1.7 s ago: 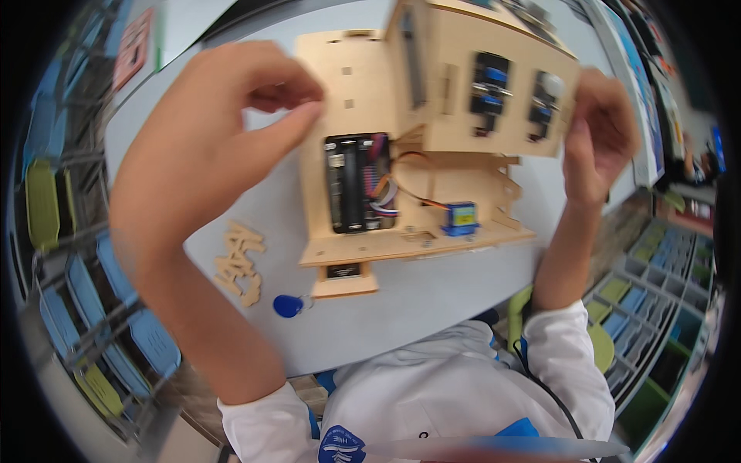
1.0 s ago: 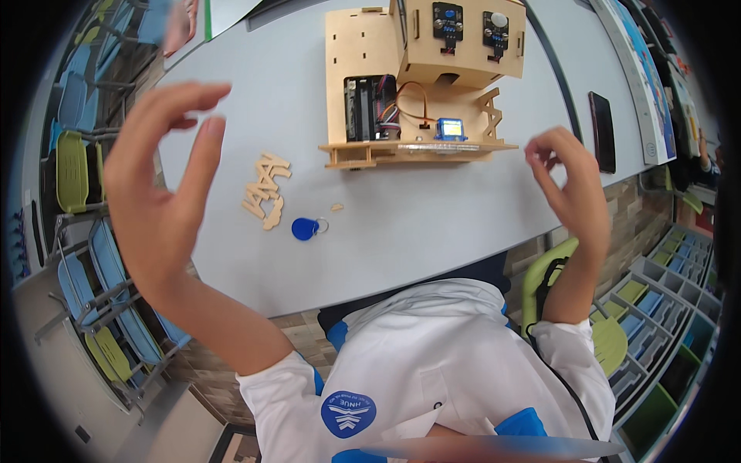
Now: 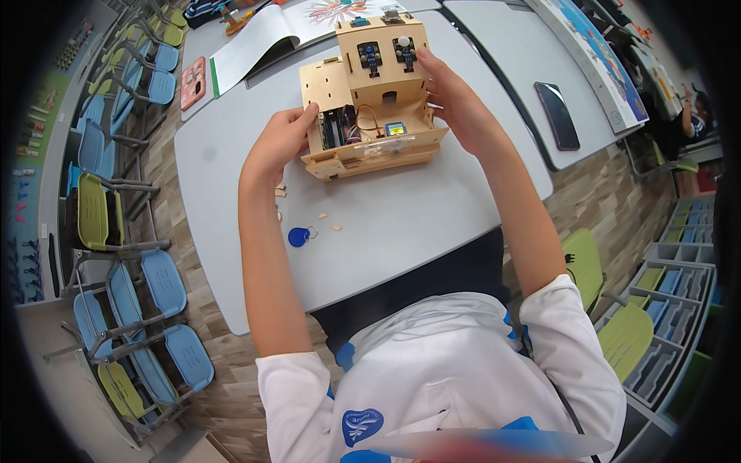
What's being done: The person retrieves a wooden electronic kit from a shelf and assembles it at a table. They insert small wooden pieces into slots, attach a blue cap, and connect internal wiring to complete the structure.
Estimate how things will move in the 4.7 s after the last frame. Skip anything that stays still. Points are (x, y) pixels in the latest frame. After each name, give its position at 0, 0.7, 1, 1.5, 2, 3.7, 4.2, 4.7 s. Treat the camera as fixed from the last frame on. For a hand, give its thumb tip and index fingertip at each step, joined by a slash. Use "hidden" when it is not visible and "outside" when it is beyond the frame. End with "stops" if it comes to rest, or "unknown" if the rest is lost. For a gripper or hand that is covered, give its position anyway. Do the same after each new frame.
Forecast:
wooden model house with electronics: (373, 106) (336, 103) (348, 130) (346, 139) (326, 125) (399, 238) (366, 196) (255, 216)
wooden roof panel with blue sensor and metal gas sensor: (375, 20) hidden hidden hidden hidden (483, 101) (319, 142) hidden
wooden roof panel with white dome sensor: (384, 54) (414, 186) (410, 215) (410, 216) (426, 182) (467, 213) (414, 191) (156, 259)
left hand: (316, 102)/(323, 117) (256, 130)/(226, 101) (272, 160)/(212, 137) (256, 168)/(209, 147) (249, 147)/(200, 102) (327, 277)/(293, 242) (342, 269)/(309, 230) (268, 288)/(273, 244)
right hand: (423, 54)/(405, 65) (425, 173)/(438, 44) (414, 148)/(418, 105) (412, 133)/(421, 111) (417, 167)/(410, 90) (545, 142)/(470, 126) (526, 117)/(416, 89) (409, 261)/(380, 156)

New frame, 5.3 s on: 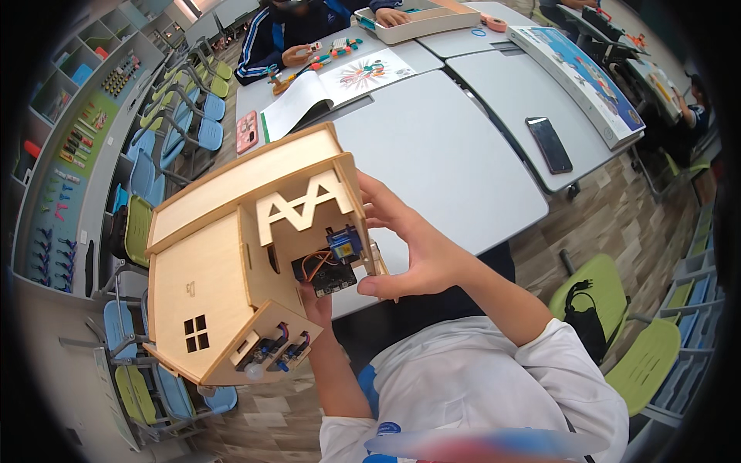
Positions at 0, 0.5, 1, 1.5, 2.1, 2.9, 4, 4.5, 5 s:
wooden model house with electronics: (261, 255) (319, 199) (331, 174) (304, 171) (308, 185) (399, 132) (422, 158) (416, 178) (438, 156)
wooden roof panel with blue sensor and metal gas sensor: hidden (219, 246) hidden hidden hidden (361, 77) (411, 91) (411, 110) (438, 93)
wooden roof panel with white dome sensor: (266, 347) (296, 242) hidden hidden hidden (405, 81) (429, 116) (423, 144) (449, 116)
left hand: (305, 291)/(286, 256) (264, 274)/(269, 241) (206, 202)/(247, 172) (196, 195)/(210, 177) (216, 234)/(237, 200) (300, 116)/(348, 122) (368, 106)/(387, 125) (369, 104)/(386, 118) (428, 106)/(414, 88)
right hand: (361, 293)/(346, 167) (395, 236)/(396, 157) (388, 176)/(353, 98) (372, 166)/(310, 107) (364, 177)/(303, 62) (451, 120)/(443, 147) (455, 180)/(458, 216) (499, 197)/(499, 204) (459, 93)/(456, 96)

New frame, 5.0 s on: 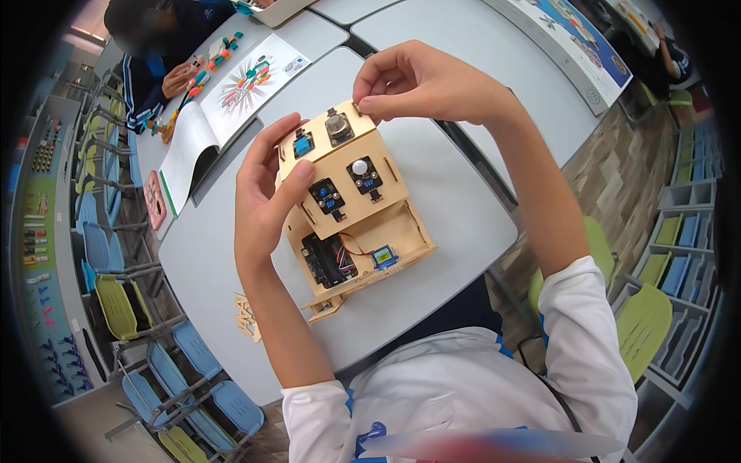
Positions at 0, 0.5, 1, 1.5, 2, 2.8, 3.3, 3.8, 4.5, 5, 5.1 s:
left hand: (313, 164)/(295, 116) (322, 161)/(305, 123) (320, 161)/(303, 123) (321, 164)/(301, 125) (320, 169)/(299, 127) (308, 179)/(289, 129) (317, 174)/(297, 127) (321, 169)/(303, 128) (324, 169)/(306, 126) (328, 165)/(307, 127) (328, 165)/(307, 127)
right hand: (362, 112)/(360, 110) (369, 110)/(373, 105) (374, 112)/(376, 102) (373, 112)/(374, 102) (373, 104)/(374, 101) (355, 118)/(347, 105) (359, 121)/(362, 129) (366, 113)/(358, 117) (369, 104)/(369, 100) (375, 102)/(376, 98) (375, 103)/(375, 98)

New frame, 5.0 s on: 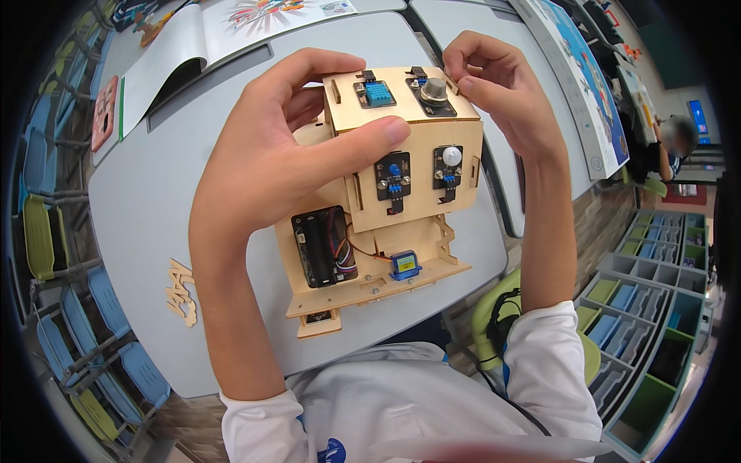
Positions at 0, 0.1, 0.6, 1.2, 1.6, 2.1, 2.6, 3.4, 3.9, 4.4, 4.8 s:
wooden model house with electronics: (376, 208) (376, 208) (376, 208) (376, 208) (376, 208) (376, 208) (376, 208) (376, 208) (341, 207) (339, 207) (342, 213)
wooden roof panel with white dome sensor: (416, 172) (416, 172) (416, 172) (416, 172) (416, 172) (416, 172) (416, 172) (416, 172) (404, 157) (403, 161) (413, 172)
small wooden peg: (453, 84) (452, 85) (455, 84) (452, 83) (452, 84) (455, 153) hidden hidden hidden hidden hidden
left hand: (400, 131)/(362, 73) (401, 132)/(362, 73) (405, 134)/(365, 75) (403, 131)/(362, 74) (400, 132)/(361, 75) (384, 126)/(350, 69) (318, 91)/(307, 45) (174, 226)/(180, 183) (370, 106)/(356, 62) (382, 111)/(359, 67) (382, 113)/(368, 63)
right hand: (458, 86)/(453, 82) (456, 86)/(452, 81) (458, 90)/(457, 82) (458, 94)/(454, 85) (457, 92)/(454, 88) (479, 127)/(473, 116) (490, 235)/(498, 225) (283, 365)/(274, 352) (338, 183)/(492, 98) (348, 187)/(489, 108) (353, 196)/(495, 119)

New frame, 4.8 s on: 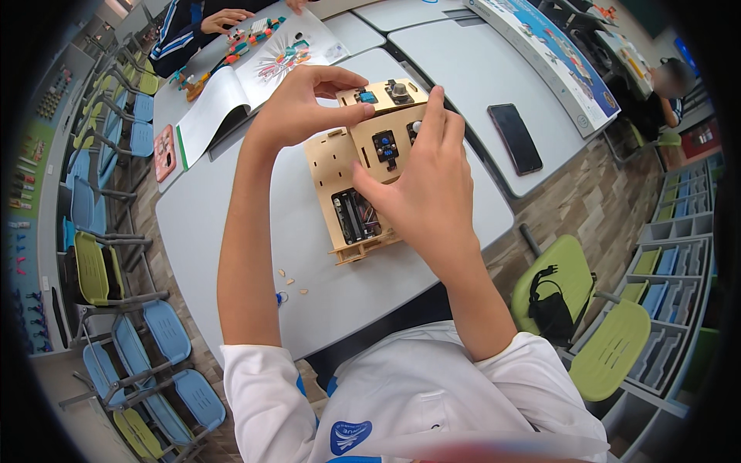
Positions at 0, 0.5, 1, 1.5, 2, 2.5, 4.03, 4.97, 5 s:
wooden roof panel with blue sensor and metal gas sensor: (382, 96) (390, 99) (356, 93) (333, 91) (287, 153) (305, 133) stops
wooden roof panel with white dome sensor: (396, 141) (397, 146) (387, 128) (375, 118) (379, 120) (385, 121) (383, 121) (434, 153) (434, 152)
left hand: (372, 113)/(361, 88) (373, 111)/(370, 88) (357, 109)/(347, 83) (347, 100)/(340, 65) (275, 129)/(277, 124) (291, 117)/(277, 90) (393, 75)/(383, 88) (328, 125)/(316, 95) (333, 133)/(319, 96)
right hand: (364, 165)/(440, 96) (365, 166)/(437, 96) (370, 167)/(402, 69) (373, 159)/(374, 65) (372, 155)/(379, 72) (374, 158)/(398, 76) (370, 163)/(404, 89) (399, 198)/(442, 105) (400, 200)/(442, 106)

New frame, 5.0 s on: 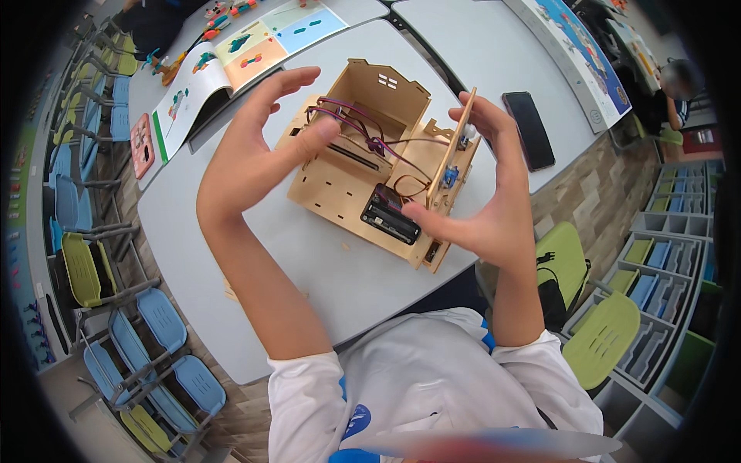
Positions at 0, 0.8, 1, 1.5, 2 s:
wooden model house with electronics: (376, 164) (373, 152) stops
wooden roof panel with blue sensor and metal gas sensor: (301, 120) (297, 130) (299, 127) (282, 107) (298, 70)
wooden roof panel with white dome sensor: (454, 153) (452, 150) (462, 114) (456, 70) (421, 143)
left hand: (335, 126)/(314, 76) (306, 182)/(321, 107) (304, 180)/(317, 100) (296, 164)/(286, 69) (335, 123)/(293, 27)
right hand: (412, 206)/(466, 99) (412, 221)/(451, 87) (420, 207)/(455, 69) (430, 93)/(453, 55) (409, 229)/(427, 77)

